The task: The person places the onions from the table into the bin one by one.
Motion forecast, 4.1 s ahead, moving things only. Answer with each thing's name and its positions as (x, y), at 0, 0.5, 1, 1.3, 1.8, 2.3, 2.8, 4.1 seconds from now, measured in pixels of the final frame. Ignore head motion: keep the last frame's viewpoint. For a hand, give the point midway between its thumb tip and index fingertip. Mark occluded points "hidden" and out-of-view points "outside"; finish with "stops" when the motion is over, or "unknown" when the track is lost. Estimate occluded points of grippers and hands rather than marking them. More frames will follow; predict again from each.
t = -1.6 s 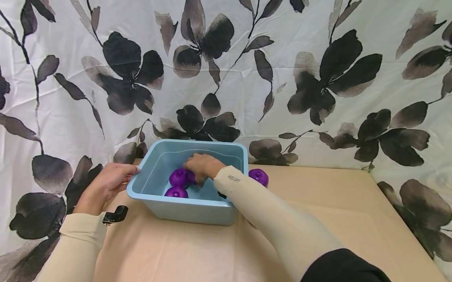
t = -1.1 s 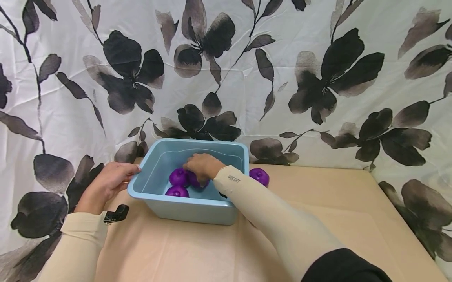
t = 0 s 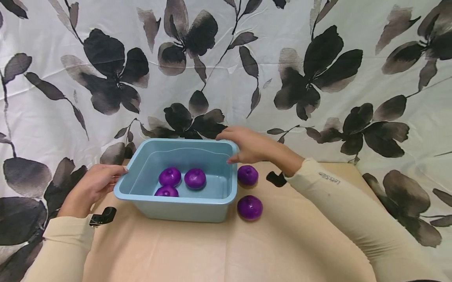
purple onion: (249, 208) (249, 208) (249, 208) (248, 210) (249, 209) (250, 206) (254, 199) (241, 183)
right hand: (227, 152) (262, 173) (251, 204) (251, 210) (251, 211) (252, 209) (256, 202) (243, 188)

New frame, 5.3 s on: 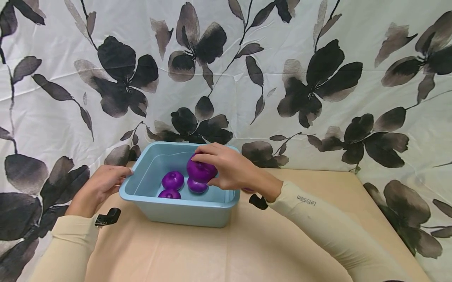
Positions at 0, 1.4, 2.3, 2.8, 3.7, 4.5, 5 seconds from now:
purple onion: (202, 168) (175, 180) (184, 191) (198, 198) stops
right hand: (204, 174) (178, 182) (191, 194) (186, 192) (242, 153) (252, 183) (254, 184)

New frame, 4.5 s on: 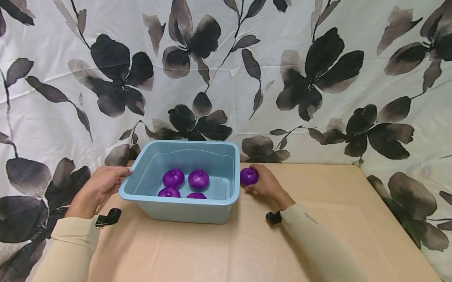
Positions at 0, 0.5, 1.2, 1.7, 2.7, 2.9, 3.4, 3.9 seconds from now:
purple onion: (249, 177) (250, 178) (255, 174) (249, 167) (221, 163) (217, 164) (213, 169) (213, 178)
right hand: (253, 178) (255, 180) (259, 176) (252, 169) (223, 166) (220, 166) (217, 171) (219, 178)

